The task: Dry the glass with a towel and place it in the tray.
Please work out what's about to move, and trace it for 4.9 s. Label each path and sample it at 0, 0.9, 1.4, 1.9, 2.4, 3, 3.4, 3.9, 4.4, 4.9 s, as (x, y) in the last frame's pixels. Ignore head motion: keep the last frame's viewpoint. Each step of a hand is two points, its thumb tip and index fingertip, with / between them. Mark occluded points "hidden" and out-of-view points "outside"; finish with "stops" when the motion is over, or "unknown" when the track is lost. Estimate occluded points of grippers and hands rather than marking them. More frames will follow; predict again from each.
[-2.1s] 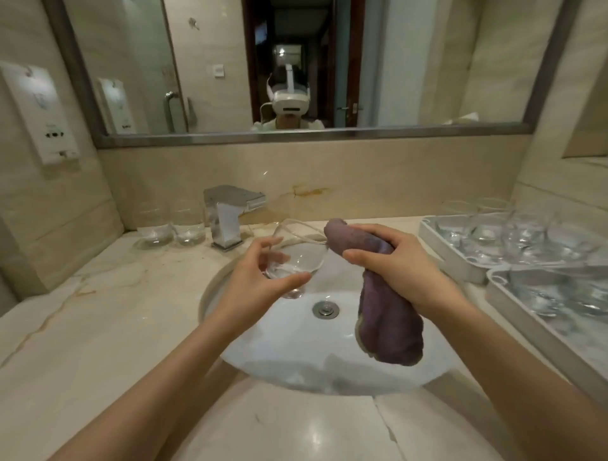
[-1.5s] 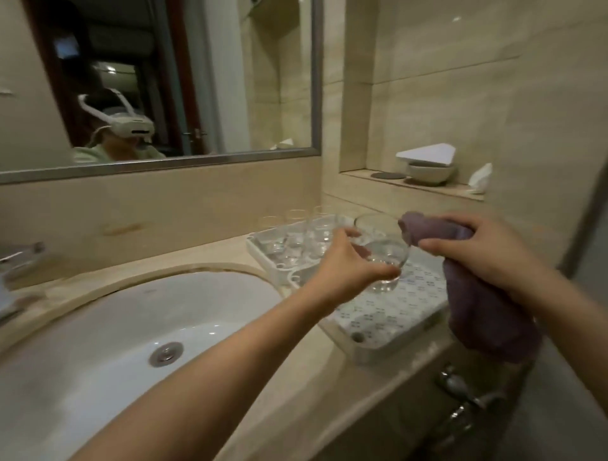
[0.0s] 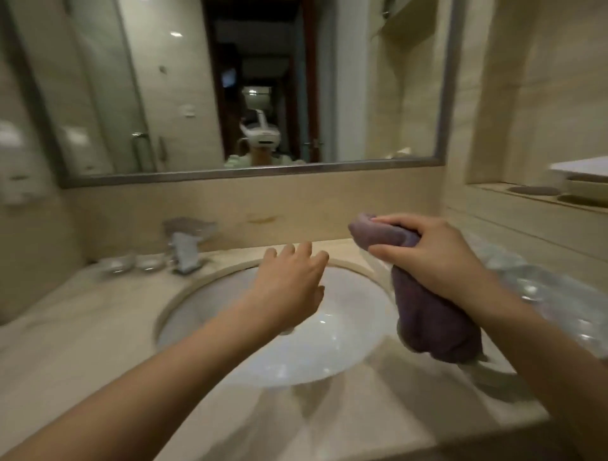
purple towel: (423, 297) (138, 261) (136, 260) (133, 258) (178, 252) (264, 301) (250, 295) (268, 312) (242, 304) (268, 316)
clear drinking glass: (116, 257) (116, 257) (116, 257) (87, 255) (151, 234) (251, 280) (237, 282) (256, 289) (232, 288) (253, 291)
left hand: (326, 279)/(323, 254) (99, 267)/(79, 239) (115, 256)/(87, 226) (100, 248)/(60, 236) (135, 206)/(144, 223) (238, 258)/(236, 263) (224, 264)/(222, 268) (250, 268)/(245, 266) (221, 268)/(220, 269) (261, 269)/(233, 260)
right hand: (370, 251)/(364, 221) (98, 231)/(97, 217) (104, 230)/(107, 220) (100, 228)/(99, 214) (160, 238)/(167, 200) (259, 251)/(256, 247) (237, 278)/(241, 255) (269, 255)/(267, 254) (227, 277)/(235, 258) (270, 256)/(266, 251)

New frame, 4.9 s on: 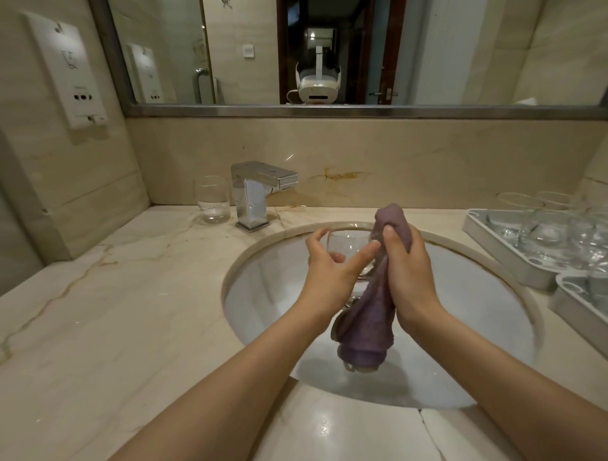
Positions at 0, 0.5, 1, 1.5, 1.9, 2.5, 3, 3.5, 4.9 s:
purple towel: (374, 299) (375, 290) (367, 297) (377, 302) (352, 296) (369, 308) (360, 291) (367, 305) (381, 299)
clear drinking glass: (351, 263) (353, 254) (341, 250) (359, 262) (325, 254) (354, 261) (339, 253) (354, 260) (366, 256)
left hand: (375, 239)/(330, 221) (359, 228)/(337, 223) (347, 227)/(320, 226) (366, 242)/(342, 234) (326, 226)/(309, 235) (378, 243)/(329, 228) (339, 229)/(322, 228) (388, 250)/(329, 220) (371, 232)/(344, 227)
right hand: (385, 222)/(379, 216) (383, 224)/(385, 213) (363, 233)/(367, 213) (385, 231)/(376, 223) (341, 247)/(348, 216) (388, 234)/(378, 229) (360, 232)/(370, 211) (383, 231)/(372, 228) (395, 229)/(390, 226)

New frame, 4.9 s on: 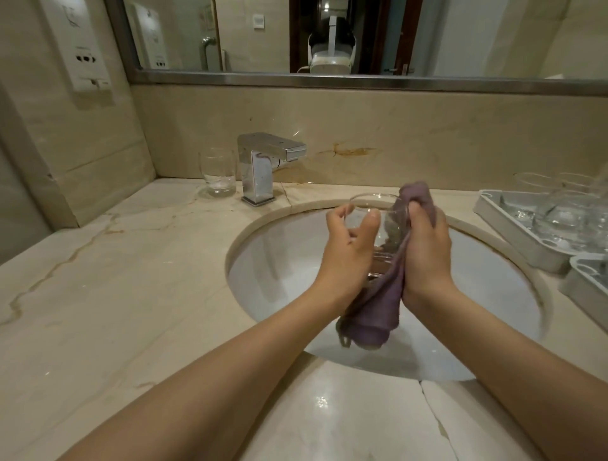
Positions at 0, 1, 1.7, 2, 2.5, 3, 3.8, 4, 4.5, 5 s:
purple towel: (388, 276) (379, 286) (377, 266) (375, 285) (355, 253) (376, 284) (378, 284) (375, 284) (379, 261) (442, 262)
clear drinking glass: (374, 231) (370, 232) (358, 221) (366, 233) (331, 224) (370, 232) (369, 232) (367, 233) (359, 221) (355, 223)
left hand: (381, 205)/(353, 202) (390, 219)/(358, 201) (383, 203)/(344, 197) (400, 229)/(352, 206) (326, 201)/(324, 207) (405, 223)/(345, 187) (387, 207)/(359, 201) (392, 220)/(338, 197) (355, 199)/(349, 210) (369, 257)/(359, 184)
right hand: (406, 204)/(400, 201) (400, 213)/(395, 211) (389, 200)/(393, 186) (398, 218)/(395, 213) (341, 220)/(358, 187) (401, 215)/(397, 209) (397, 215)/(391, 214) (400, 216)/(395, 212) (384, 204)/(394, 182) (396, 220)/(388, 189)

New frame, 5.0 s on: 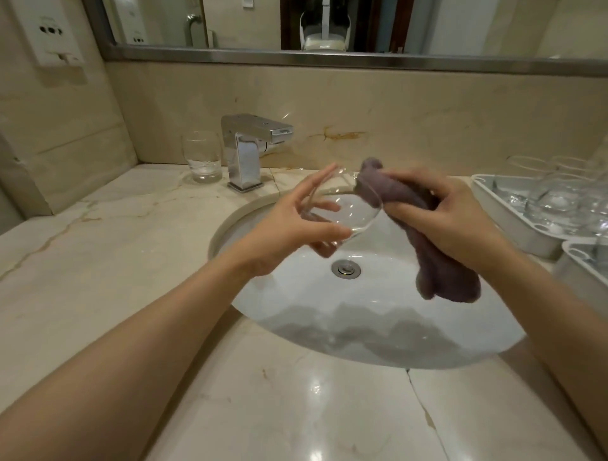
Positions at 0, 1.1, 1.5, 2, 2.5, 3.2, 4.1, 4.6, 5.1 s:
purple towel: (432, 247) (393, 307) (395, 301) (389, 301) (387, 310) (384, 316) (375, 309) (382, 310) (375, 296)
clear drinking glass: (342, 207) (336, 252) (333, 249) (334, 244) (340, 255) (334, 264) (337, 253) (332, 257) (327, 251)
left hand: (356, 243)/(346, 166) (338, 280)/(353, 211) (332, 277)/(346, 217) (326, 277)/(349, 205) (325, 281)/(350, 212) (327, 292)/(346, 223) (320, 276)/(348, 215) (327, 289)/(341, 222) (317, 286)/(339, 221)
right hand: (386, 204)/(376, 171) (334, 292)/(317, 258) (333, 291)/(312, 255) (330, 277)/(315, 245) (331, 283)/(321, 260) (332, 297)/(316, 267) (329, 283)/(317, 254) (330, 294)/(312, 256) (333, 286)/(311, 253)

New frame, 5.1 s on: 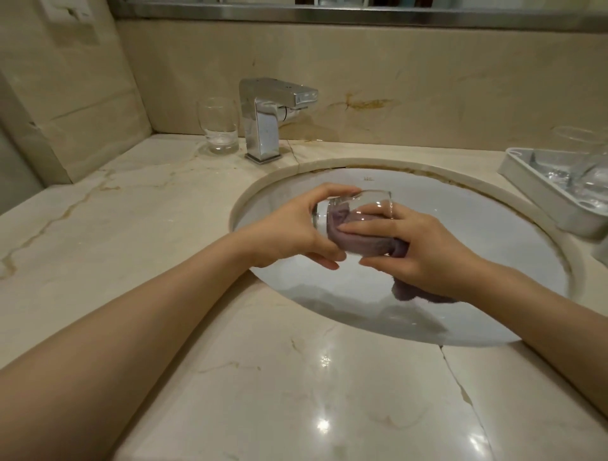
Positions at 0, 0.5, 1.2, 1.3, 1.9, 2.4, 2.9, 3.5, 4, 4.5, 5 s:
purple towel: (404, 271) (405, 283) (422, 280) (413, 281) (417, 282) (406, 261) (410, 288) (409, 284) stops
clear drinking glass: (353, 223) (363, 223) (372, 222) (367, 221) (369, 223) (358, 222) (362, 222) (367, 226) (355, 225) (359, 221) (362, 222)
left hand: (342, 259)/(367, 192) (343, 249)/(375, 181) (351, 247)/(384, 178) (349, 247)/(382, 178) (350, 245)/(383, 186) (357, 253)/(372, 189) (349, 256)/(373, 179) (348, 259)/(373, 193) (352, 256)/(370, 194) (349, 254)/(367, 175) (345, 251)/(374, 189)
right hand: (358, 260)/(338, 225) (355, 258)/(342, 224) (369, 254)/(356, 230) (358, 256)/(349, 224) (363, 253)/(351, 227) (362, 261)/(340, 224) (353, 254)/(346, 219) (366, 254)/(348, 228) (350, 265)/(338, 220) (347, 252)/(343, 211) (357, 253)/(346, 219)

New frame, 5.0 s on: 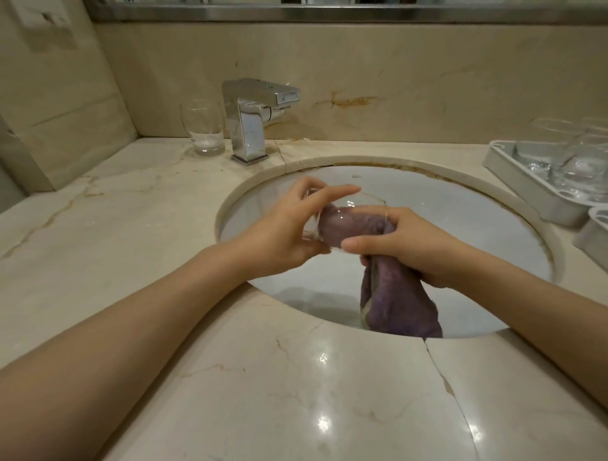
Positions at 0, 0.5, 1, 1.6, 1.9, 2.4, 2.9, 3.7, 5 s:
purple towel: (389, 278) (378, 248) (395, 279) (413, 283) (409, 267) (481, 239) hidden outside (249, 173)
clear drinking glass: (347, 220) (337, 221) (344, 217) (342, 231) (334, 203) (345, 173) outside outside hidden
left hand: (332, 249)/(358, 186) (332, 257)/(355, 190) (332, 250)/(355, 173) (339, 266)/(356, 191) (337, 239)/(348, 161) (360, 217)/(338, 137) outside outside (175, 150)/(151, 126)
right hand: (341, 250)/(330, 217) (346, 260)/(322, 224) (338, 249)/(331, 212) (348, 268)/(329, 230) (362, 232)/(339, 195) (428, 164)/(431, 114) unknown

